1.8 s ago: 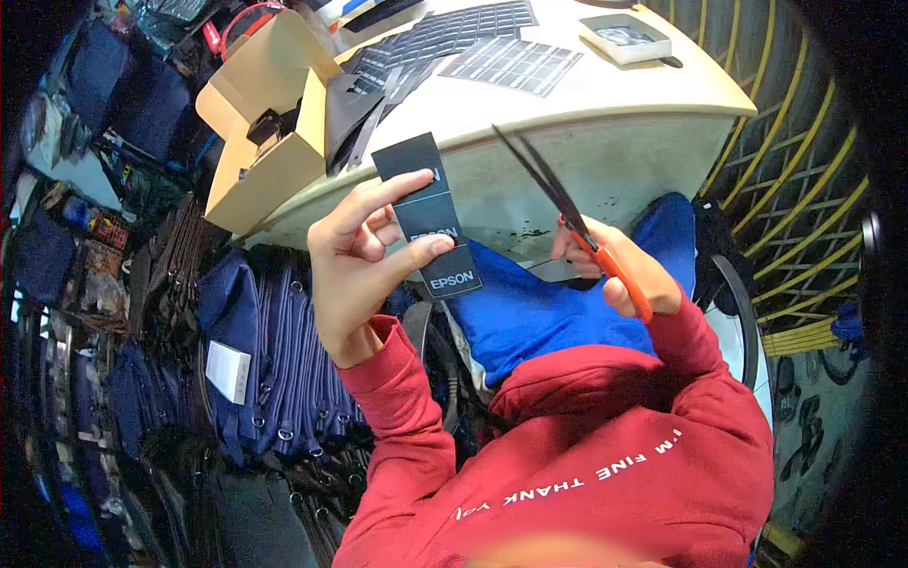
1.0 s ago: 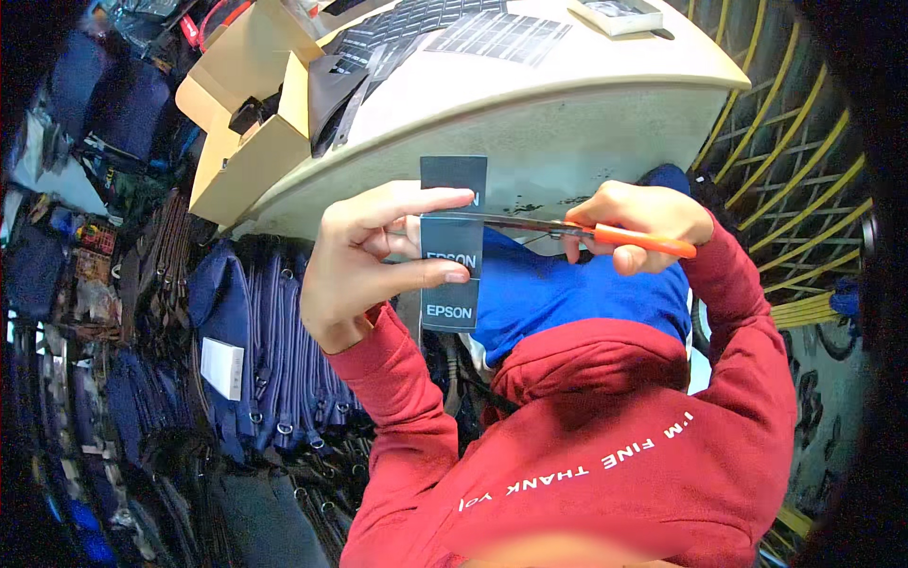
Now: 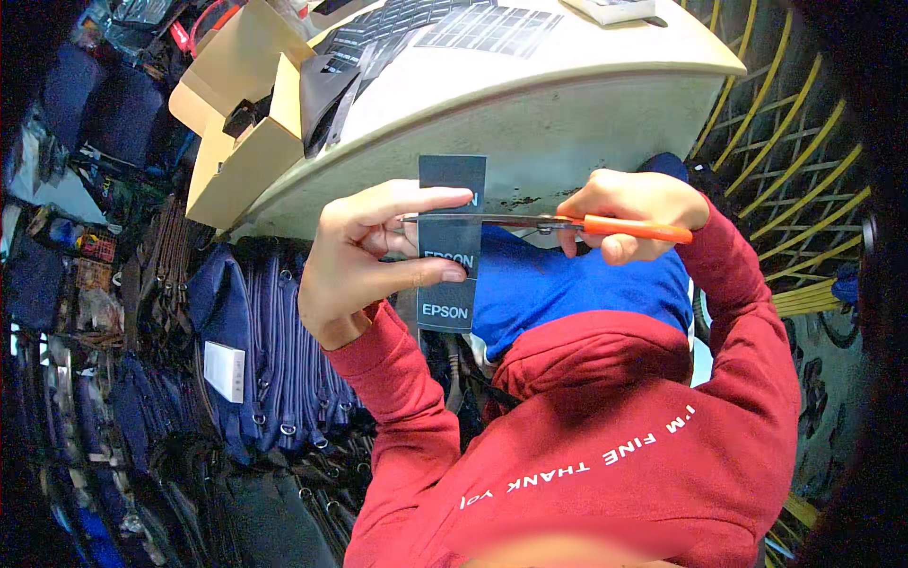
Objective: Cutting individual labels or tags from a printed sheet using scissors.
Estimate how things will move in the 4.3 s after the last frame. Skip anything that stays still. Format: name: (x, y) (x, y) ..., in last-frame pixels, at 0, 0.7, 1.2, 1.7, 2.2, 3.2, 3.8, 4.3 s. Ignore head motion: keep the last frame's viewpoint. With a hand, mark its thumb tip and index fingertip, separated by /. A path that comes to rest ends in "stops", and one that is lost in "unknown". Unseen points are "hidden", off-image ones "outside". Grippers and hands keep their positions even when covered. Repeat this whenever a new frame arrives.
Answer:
orange-handled scissors: (549, 223) (547, 221) (546, 222) (545, 222) (572, 207) (604, 210) (643, 88) (591, 113)
short black EPSON label strip: (450, 244) (450, 243) (449, 246) (445, 247) (475, 211) (590, 13) (582, 104) (477, 113)
left hand: (448, 277)/(461, 197) (447, 273)/(456, 195) (454, 279)/(462, 197) (445, 276)/(451, 197) (479, 211)/(478, 127) (600, 6)/outside (593, 89)/(566, 44) (496, 152)/(474, 89)
right hand: (585, 261)/(601, 251) (576, 258)/(604, 237) (567, 258)/(605, 239) (563, 260)/(605, 238) (578, 226)/(612, 231) (603, 218)/(615, 254) (607, 115)/(613, 122) (595, 152)/(568, 166)

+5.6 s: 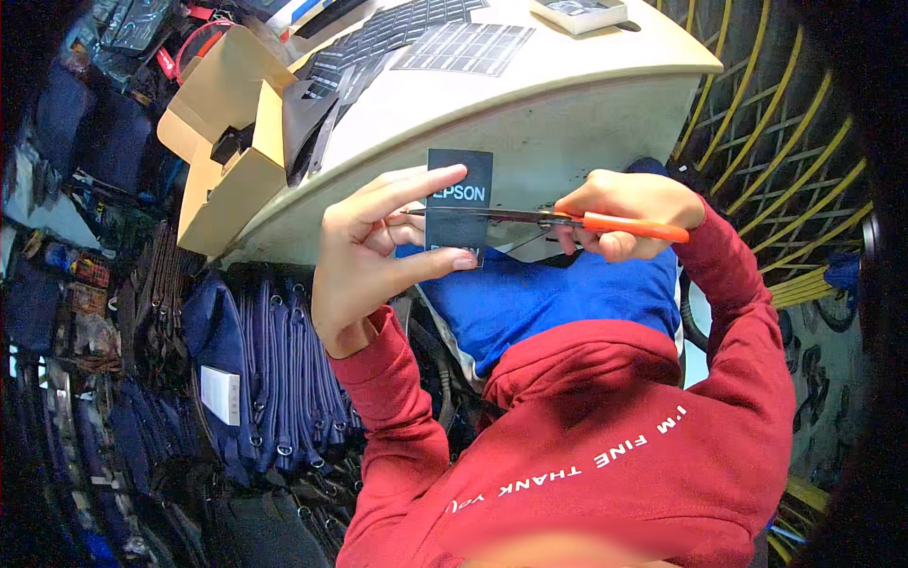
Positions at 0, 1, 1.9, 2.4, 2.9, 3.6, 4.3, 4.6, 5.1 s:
orange-handled scissors: (550, 219) (548, 222) (567, 212) (559, 222) (597, 224) (607, 206) (622, 201) (617, 206) (595, 199)
short black EPSON label strip: (457, 207) (457, 211) (456, 137) outside hidden hidden hidden hidden hidden
black EPSON label sheet: (463, 48) (463, 48) (463, 48) (463, 48) (470, 40) (470, 67) (468, 71) (468, 71) (481, 81)
left hand: (464, 264)/(455, 170) (462, 270)/(457, 173) (469, 152)/(457, 107) (580, 0)/outside (538, 85)/(503, 54) (468, 128)/(473, 111) (500, 108)/(527, 124) (500, 112)/(524, 124) (517, 127)/(534, 140)
right hand: (581, 257)/(595, 249) (567, 254)/(602, 243) (574, 223)/(602, 240) (560, 228)/(584, 254) (596, 237)/(614, 252) (602, 221)/(614, 231) (611, 216)/(615, 226) (613, 218)/(607, 228) (596, 210)/(587, 223)

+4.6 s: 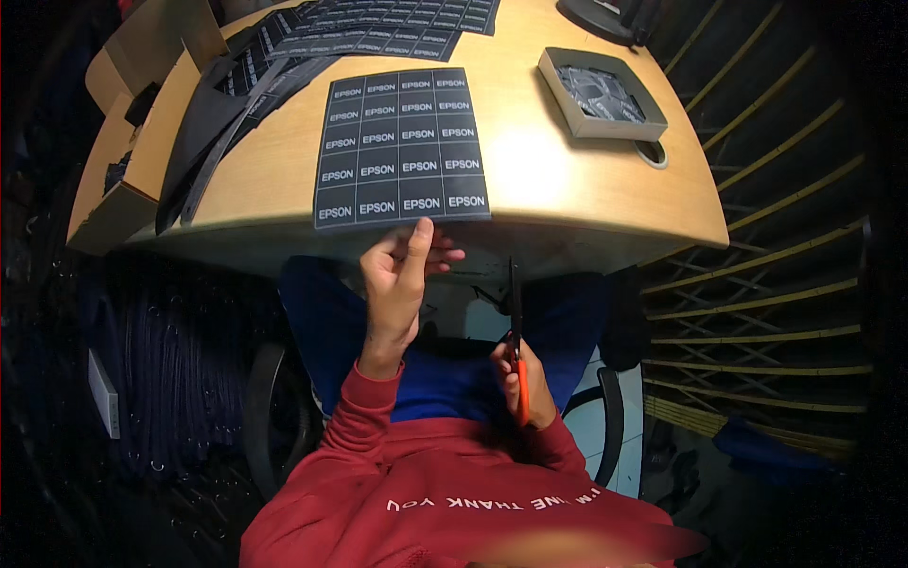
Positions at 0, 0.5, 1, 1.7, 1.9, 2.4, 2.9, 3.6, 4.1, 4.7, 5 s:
orange-handled scissors: (516, 348) (492, 346) (481, 356) (477, 328) (476, 328) (477, 327) (479, 325) (478, 327) (476, 326) (482, 317) (480, 313)
black EPSON label sheet: (400, 146) (410, 169) (405, 171) (428, 189) (427, 190) (427, 188) (428, 189) (427, 190) (424, 189) (448, 203) (447, 203)
left hand: (418, 218)/(444, 239) (430, 248)/(448, 263) (426, 236)/(433, 243) (460, 265)/(451, 257) (461, 266)/(451, 258) (461, 268)/(452, 256) (467, 275)/(449, 253) (468, 272)/(450, 259) (461, 264)/(439, 241) (471, 286)/(453, 263) (473, 289)/(456, 268)
right hand: (502, 373)/(498, 357) (481, 376)/(475, 357) (470, 383)/(467, 360) (463, 358)/(457, 346) (463, 357)/(456, 347) (469, 356)/(456, 348) (469, 344)/(461, 356) (462, 346)/(467, 358) (459, 347)/(464, 363) (478, 338)/(456, 347) (471, 330)/(448, 334)

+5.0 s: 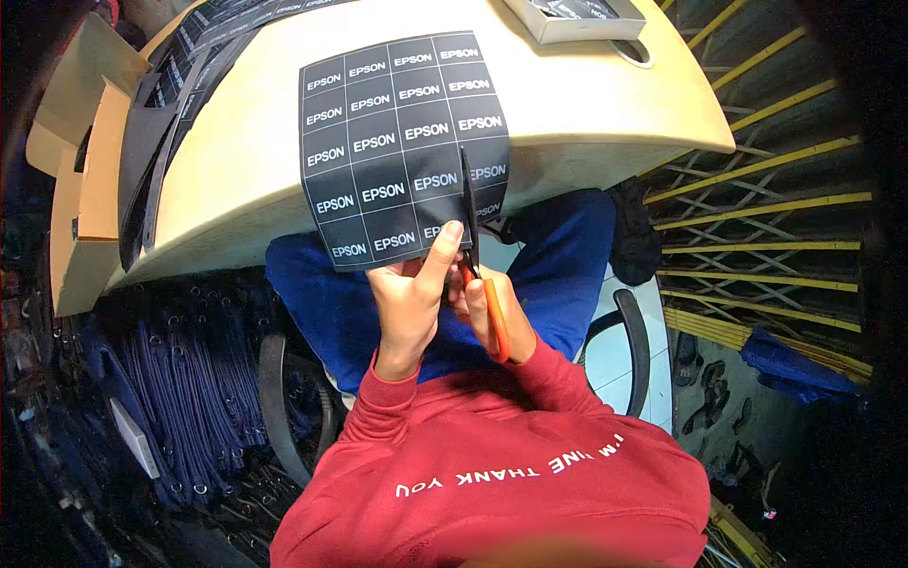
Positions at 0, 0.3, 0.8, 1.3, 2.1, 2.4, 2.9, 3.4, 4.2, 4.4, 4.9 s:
orange-handled scissors: (474, 256) (475, 255) (478, 255) (483, 250) (480, 247) (489, 240) (489, 241) (489, 238) (496, 231) (496, 229) (511, 222)
black EPSON label sheet: (402, 145) (406, 144) (409, 151) (416, 164) (414, 165) (432, 178) (433, 183) (431, 181) (436, 195) (435, 195) (442, 208)
left hand: (457, 233)/(434, 214) (460, 233)/(438, 215) (440, 220)/(417, 204) (453, 239)/(438, 228) (454, 239)/(442, 225) (460, 255)/(449, 239) (463, 261)/(454, 244) (465, 263)/(457, 248) (466, 276)/(456, 256) (466, 278)/(456, 257) (470, 291)/(458, 268)
right hand: (466, 278)/(445, 284) (465, 277)/(449, 288) (470, 277)/(454, 295) (475, 273)/(448, 280) (468, 272)/(459, 288) (480, 266)/(460, 270) (482, 263)/(456, 273) (479, 261)/(460, 277) (485, 254)/(470, 274) (485, 252)/(470, 275) (508, 244)/(474, 253)

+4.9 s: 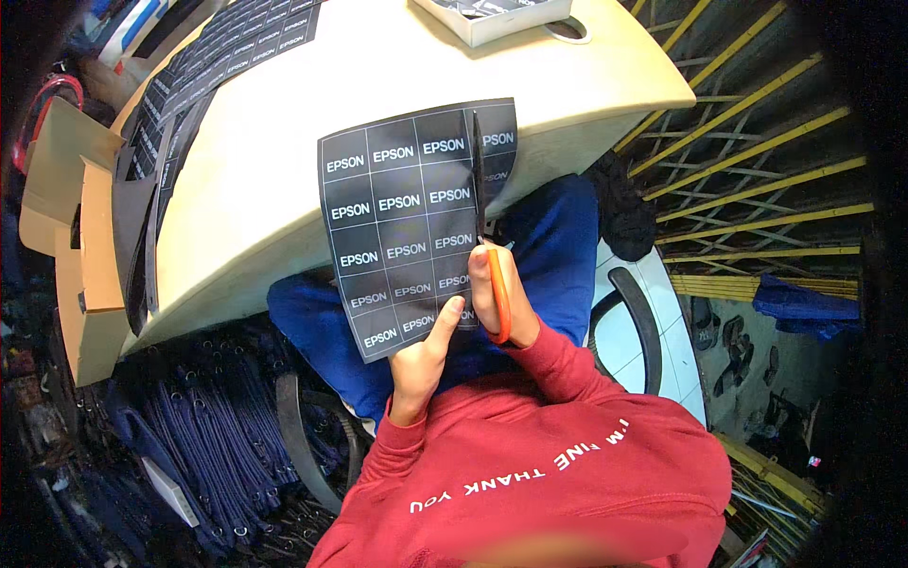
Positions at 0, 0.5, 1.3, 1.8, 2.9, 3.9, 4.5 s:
orange-handled scissors: (481, 227) (481, 226) (479, 224) (472, 217) (478, 220) (519, 244) (512, 211)
black EPSON label sheet: (414, 227) (413, 228) (408, 211) (419, 198) (414, 208) (336, 74) (350, 93)
long black EPSON label strip: hidden hidden hidden hidden (496, 158) (414, 28) (326, 7)
left hand: (457, 301)/(441, 281) (456, 301)/(438, 281) (406, 312)/(384, 293) (414, 177)/(447, 96) (432, 167)/(494, 131) (332, 17)/outside (314, 23)/outside
right hand: (478, 250)/(455, 264) (466, 249)/(472, 270) (464, 245)/(474, 273) (459, 238)/(466, 262) (470, 236)/(476, 266) (519, 263)/(508, 298) (493, 243)/(494, 258)

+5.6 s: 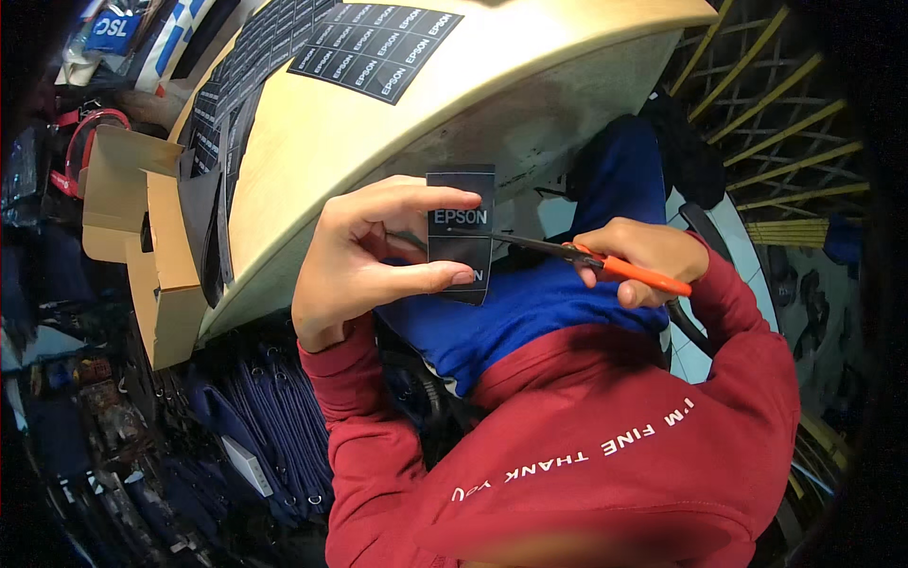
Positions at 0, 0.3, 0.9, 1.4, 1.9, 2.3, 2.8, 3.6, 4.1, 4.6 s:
orange-handled scissors: (582, 257) (566, 259) (560, 264) (559, 263) (560, 262) (611, 242) (622, 243) (593, 173) (410, 293) (491, 385)
long black EPSON label strip: (460, 239) (468, 252) (465, 257) (466, 258) (466, 258) (477, 90) (473, 24) (415, 120) (381, 367) (332, 447)
left hand: (459, 274)/(464, 200) (462, 286)/(477, 214) (455, 287)/(475, 222) (461, 294)/(477, 219) (463, 291)/(477, 214) (460, 19)/outside outside (420, 95)/(405, 79) (381, 364)/(341, 313) (352, 445)/(280, 412)
right hand: (609, 305)/(605, 278) (609, 304)/(600, 283) (593, 305)/(603, 287) (580, 303)/(612, 283) (577, 298)/(619, 281) (610, 267)/(634, 277) (626, 267)/(628, 289) (556, 213)/(567, 228) (387, 353)/(414, 344) (509, 438)/(501, 378)

